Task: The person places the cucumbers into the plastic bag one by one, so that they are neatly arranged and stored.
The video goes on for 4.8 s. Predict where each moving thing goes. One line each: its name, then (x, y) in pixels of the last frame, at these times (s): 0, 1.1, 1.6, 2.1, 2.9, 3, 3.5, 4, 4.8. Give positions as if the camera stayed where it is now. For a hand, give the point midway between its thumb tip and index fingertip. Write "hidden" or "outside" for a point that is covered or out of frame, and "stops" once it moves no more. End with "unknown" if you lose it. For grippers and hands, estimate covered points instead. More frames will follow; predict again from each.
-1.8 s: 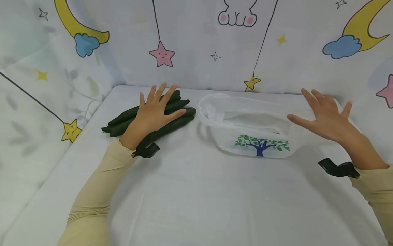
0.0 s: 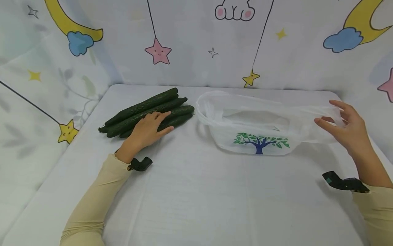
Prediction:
slender dark green cucumber: (161, 129) (161, 129) (161, 129) (160, 128) (158, 124) (158, 124) (161, 114) (165, 107) (185, 98)
left hand: (172, 121) (169, 128) (169, 128) (169, 126) (173, 120) (173, 119) (173, 111) (176, 103) (197, 97)
right hand: (326, 107) (318, 121) (317, 122) (317, 122) (317, 123) (316, 123) (317, 123) (317, 123) (321, 121)

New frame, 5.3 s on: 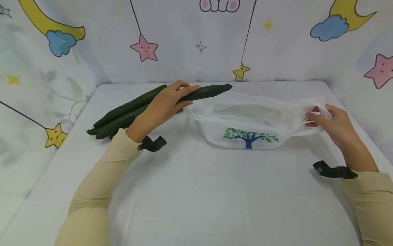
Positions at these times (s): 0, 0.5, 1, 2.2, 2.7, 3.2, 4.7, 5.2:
slender dark green cucumber: (183, 96) (198, 99) (210, 104) (234, 109) (243, 111) (247, 112) (246, 122) (245, 125)
left hand: (197, 96) (213, 100) (226, 106) (254, 113) (262, 116) (265, 118) (262, 126) (259, 128)

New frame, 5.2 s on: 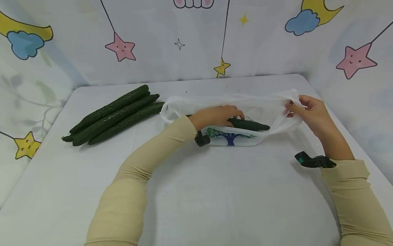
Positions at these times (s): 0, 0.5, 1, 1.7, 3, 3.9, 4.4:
left hand: (240, 124) (238, 125) (235, 124) (225, 120) (196, 109) (165, 108) (148, 108)

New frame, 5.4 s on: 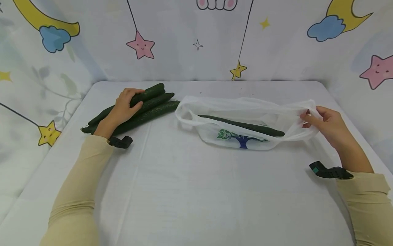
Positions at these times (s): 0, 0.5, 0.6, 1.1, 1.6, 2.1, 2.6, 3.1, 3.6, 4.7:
thick dark green cucumber: (127, 103) (127, 103) (127, 103) (127, 103) (127, 102) (128, 100) (127, 98) (130, 95) (137, 95) (165, 99)
left hand: (143, 97) (140, 96) (139, 96) (138, 97) (139, 97) (138, 95) (138, 93) (143, 91) (151, 90) (179, 96)

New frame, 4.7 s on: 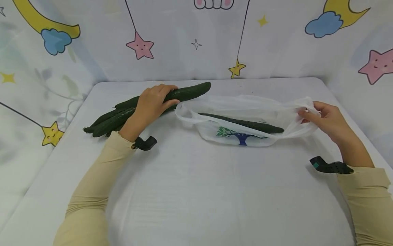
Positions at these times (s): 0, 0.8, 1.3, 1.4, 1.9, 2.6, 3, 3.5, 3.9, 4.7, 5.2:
thick dark green cucumber: (164, 98) (184, 105) (193, 110) (195, 112) (203, 113) (213, 115) (219, 114) (224, 112) (229, 112) (238, 112) (239, 113)
left hand: (178, 95) (199, 106) (210, 112) (212, 114) (220, 115) (230, 116) (235, 115) (241, 114) (246, 114) (254, 115) (254, 115)

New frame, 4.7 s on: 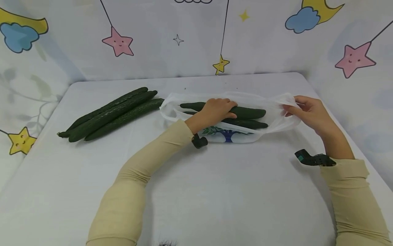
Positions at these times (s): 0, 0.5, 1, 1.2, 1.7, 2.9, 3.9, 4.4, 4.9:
left hand: (238, 112) (238, 111) (236, 112) (234, 112) (226, 111) (212, 108) (182, 107) (173, 100) (162, 98)

